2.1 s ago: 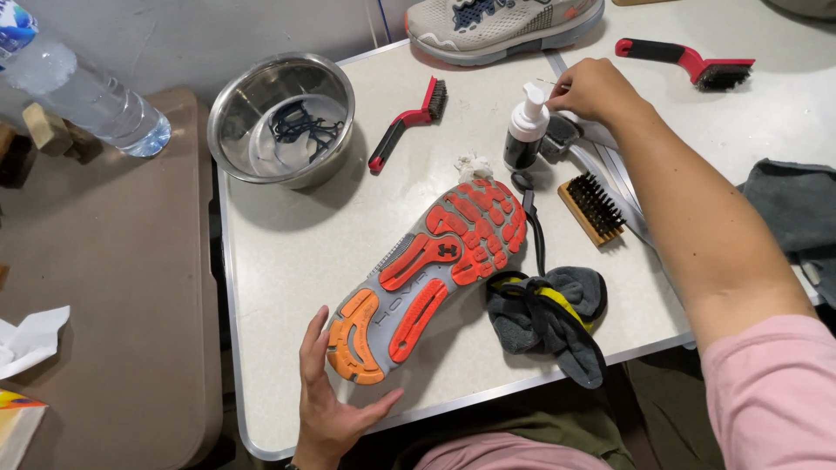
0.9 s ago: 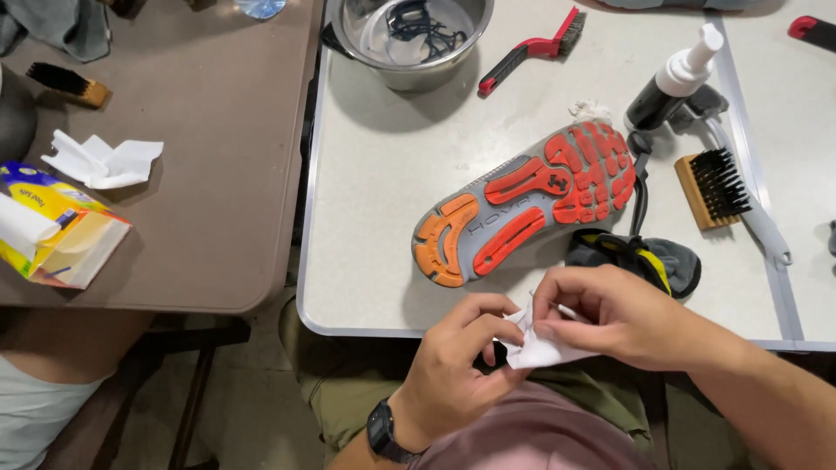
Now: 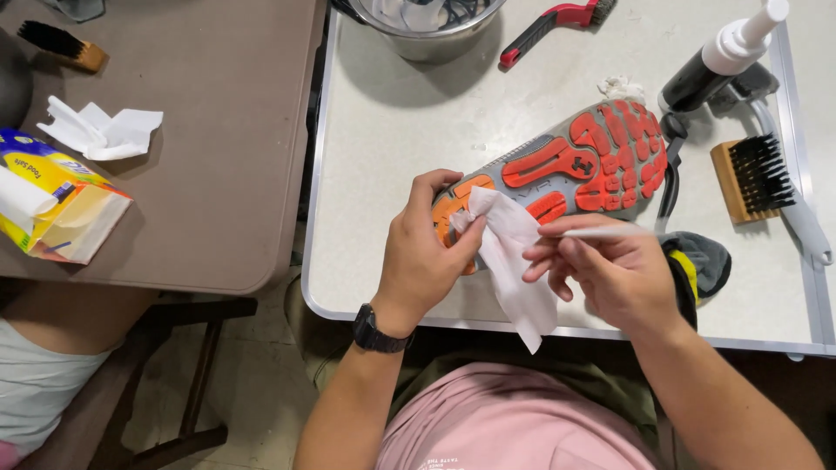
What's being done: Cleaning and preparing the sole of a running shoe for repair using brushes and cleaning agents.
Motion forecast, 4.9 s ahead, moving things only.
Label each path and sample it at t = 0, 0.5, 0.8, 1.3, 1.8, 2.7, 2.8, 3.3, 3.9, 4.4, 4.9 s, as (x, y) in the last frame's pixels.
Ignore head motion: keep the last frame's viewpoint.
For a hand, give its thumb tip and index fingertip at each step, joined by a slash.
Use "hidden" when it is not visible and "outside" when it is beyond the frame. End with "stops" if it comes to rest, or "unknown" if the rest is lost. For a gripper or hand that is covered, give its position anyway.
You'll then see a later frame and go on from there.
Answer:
white tissue: (512, 258) (514, 261) (514, 262) (507, 252) (500, 240) (508, 245) (505, 243) (558, 201) (531, 219) stops
white double-ended metal pick: (594, 232) (585, 280) (579, 292) (566, 283) (566, 283) (622, 273) (565, 318) (593, 268) (631, 208) (593, 191) (593, 222)
left hand: (479, 219)/(454, 178) (481, 221)/(455, 181) (475, 214)/(458, 182) (487, 265)/(464, 171) (492, 265)/(458, 172) (484, 270)/(456, 186) (480, 267)/(456, 185) (485, 273)/(468, 198) (481, 270)/(491, 213) (479, 267)/(493, 212) (470, 272)/(495, 207)
right hand: (567, 243)/(543, 229) (525, 244)/(520, 242) (514, 249)/(508, 247) (509, 244)/(513, 247) (505, 239)/(498, 240) (552, 234)/(546, 227) (530, 269)/(495, 256) (567, 219)/(560, 208) (562, 214)/(585, 196) (523, 202)/(538, 202) (527, 211)/(545, 214)

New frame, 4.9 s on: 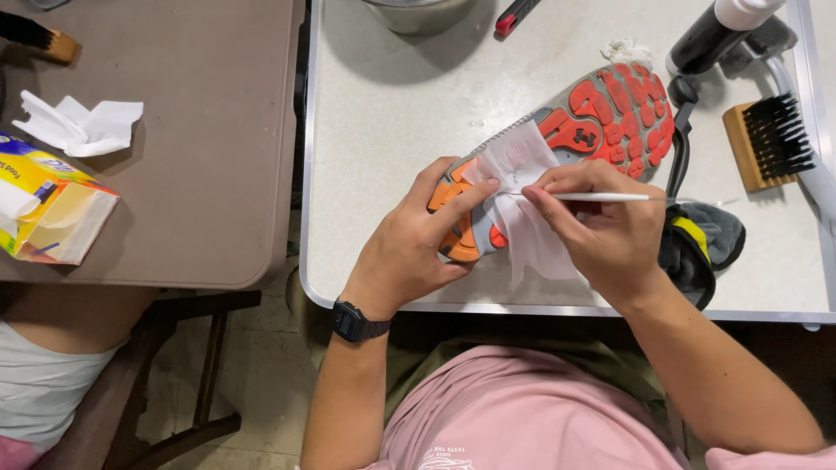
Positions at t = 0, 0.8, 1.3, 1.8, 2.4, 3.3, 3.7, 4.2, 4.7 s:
white tissue: (529, 196) (529, 197) (530, 194) (532, 203) (568, 171) (578, 156) (555, 148) (552, 144) (544, 147)
white double-ended metal pick: (598, 197) (624, 236) (590, 248) (641, 242) (614, 209) (630, 183) (614, 170) (645, 129) (612, 95)
left hand: (470, 255)/(494, 186) (474, 254)/(497, 187) (471, 251)/(494, 179) (469, 252)/(494, 183) (473, 247)/(478, 163) (488, 250)/(510, 182) (482, 256)/(521, 184) (480, 247)/(520, 181) (479, 248)/(517, 183)
right hand: (528, 189)/(547, 191) (544, 206)/(554, 212) (523, 215)/(533, 219) (566, 212)/(564, 219) (582, 170)/(585, 164) (591, 159)/(605, 142) (580, 142)/(594, 117) (578, 136)/(594, 151) (554, 134)/(567, 130)

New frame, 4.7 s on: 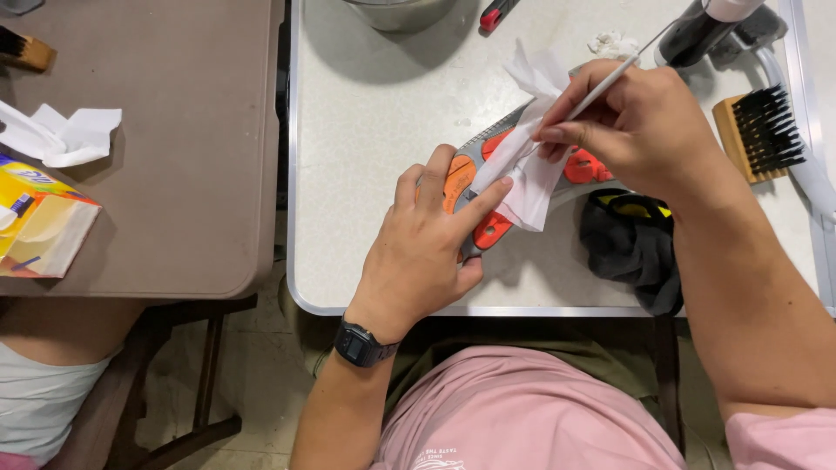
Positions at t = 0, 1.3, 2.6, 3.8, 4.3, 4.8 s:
white tissue: (530, 146) (533, 142) (535, 145) (551, 141) stops
white double-ended metal pick: (598, 91) (621, 115) (612, 163) (665, 192) (627, 189) (619, 196)
left hand: (468, 250)/(504, 184) (466, 251)/(493, 185) (470, 259)/(480, 185) (466, 259)/(500, 205) (458, 253)/(488, 212) (471, 259)/(487, 207)
right hand: (540, 133)/(553, 128) (545, 137)/(569, 144) (538, 166)/(555, 166) (579, 190)/(597, 188) (555, 193)/(571, 193) (548, 187)/(556, 182)

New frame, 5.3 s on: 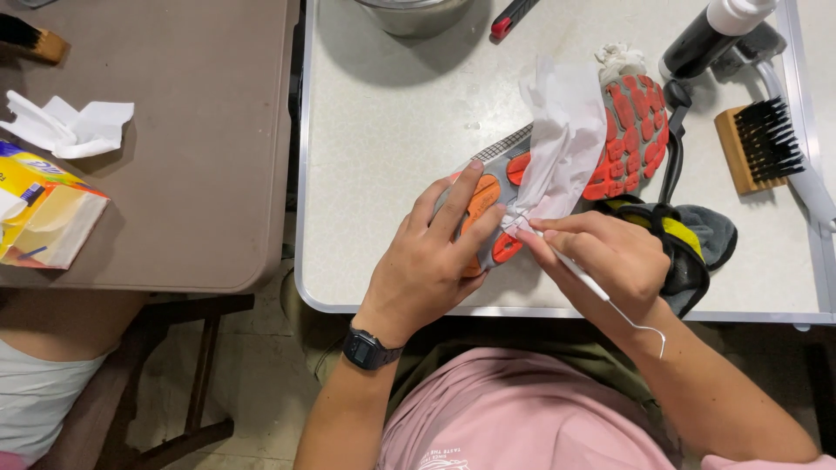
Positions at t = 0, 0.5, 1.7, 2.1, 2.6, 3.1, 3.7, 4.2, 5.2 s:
gray running shoe with orange-red sole: (560, 167) (557, 165) (564, 163) (534, 176) (533, 173) stops
white tissue: (562, 144) (550, 145) (579, 159) (596, 150) (538, 126) (508, 146) (506, 142) (503, 143) (506, 149)
white double-ended metal pick: (575, 269) (608, 172) (668, 232) (686, 205) (584, 196) (632, 184) (613, 154) (620, 157) (616, 171)
left hand: (472, 255)/(500, 209) (458, 235)/(497, 185) (503, 262)/(502, 160) (447, 258)/(477, 163) (475, 246)/(502, 171) (487, 246)/(490, 168) (480, 246)/(499, 176) stops
right hand: (520, 230)/(547, 251) (530, 159)/(548, 189) (617, 178)/(627, 161) (629, 153)/(639, 147) (541, 160)/(545, 152) (574, 161)/(567, 148) (557, 157)/(572, 167) (562, 160)/(575, 164) (559, 170)/(573, 177)

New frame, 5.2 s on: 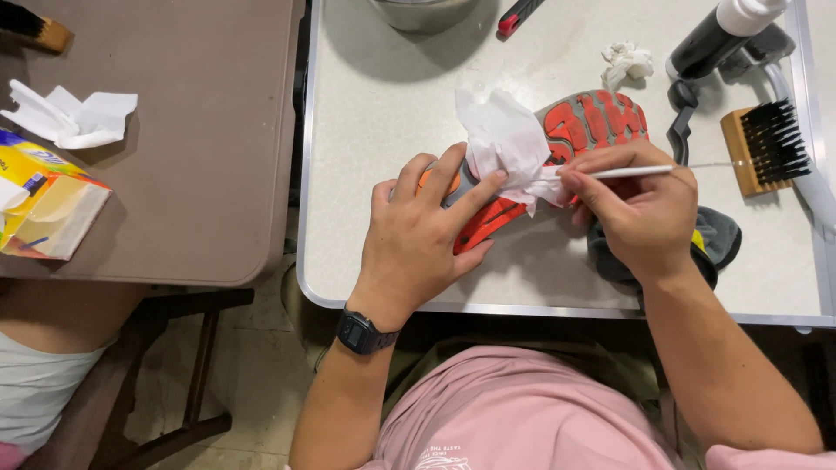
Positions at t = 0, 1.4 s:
white double-ended metal pick: (619, 172) (653, 143)
left hand: (484, 245)/(498, 178) (489, 237)/(492, 162)
right hand: (563, 171)/(576, 177) (585, 127)/(580, 130)

